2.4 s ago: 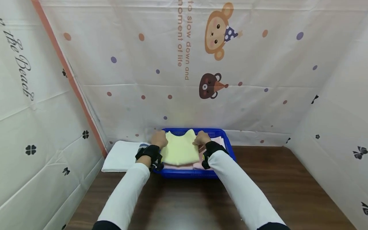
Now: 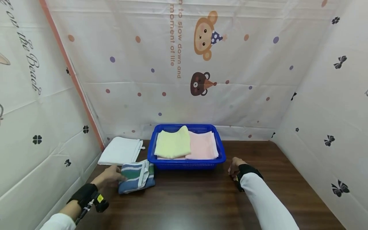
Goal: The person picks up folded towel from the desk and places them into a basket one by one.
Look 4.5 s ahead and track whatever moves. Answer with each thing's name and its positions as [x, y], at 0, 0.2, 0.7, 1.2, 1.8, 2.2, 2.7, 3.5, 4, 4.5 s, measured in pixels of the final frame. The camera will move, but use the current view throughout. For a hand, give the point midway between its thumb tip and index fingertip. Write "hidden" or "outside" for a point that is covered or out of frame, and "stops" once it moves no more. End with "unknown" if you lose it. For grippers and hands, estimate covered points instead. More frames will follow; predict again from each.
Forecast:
blue and green striped towel: [137, 176] [141, 186] [183, 190] [189, 190] [185, 168] [192, 129] [198, 137] stops
left hand: [122, 180] [129, 188] [171, 192] [180, 190] [179, 162] [183, 131] [192, 135] [174, 131] [122, 151] [116, 157]
right hand: [232, 177] [229, 182] [209, 191] [200, 192] [194, 165] [200, 132] [207, 139] [219, 135] [233, 158] [227, 161]

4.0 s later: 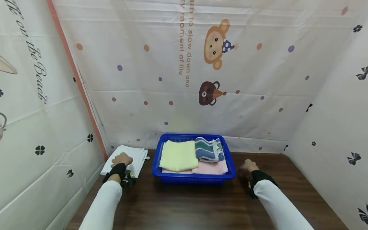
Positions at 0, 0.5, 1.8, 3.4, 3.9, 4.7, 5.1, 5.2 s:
white folded towel: [128, 160] [127, 162] [139, 205] [193, 215] [192, 216] [187, 211] [184, 186] [183, 172]
left hand: [125, 161] [119, 168] [128, 207] [173, 214] [174, 225] [171, 215] [166, 181] [166, 166]
right hand: [244, 172] [237, 175] [237, 179] [217, 224] [213, 225] [202, 217] [203, 187] [201, 172]

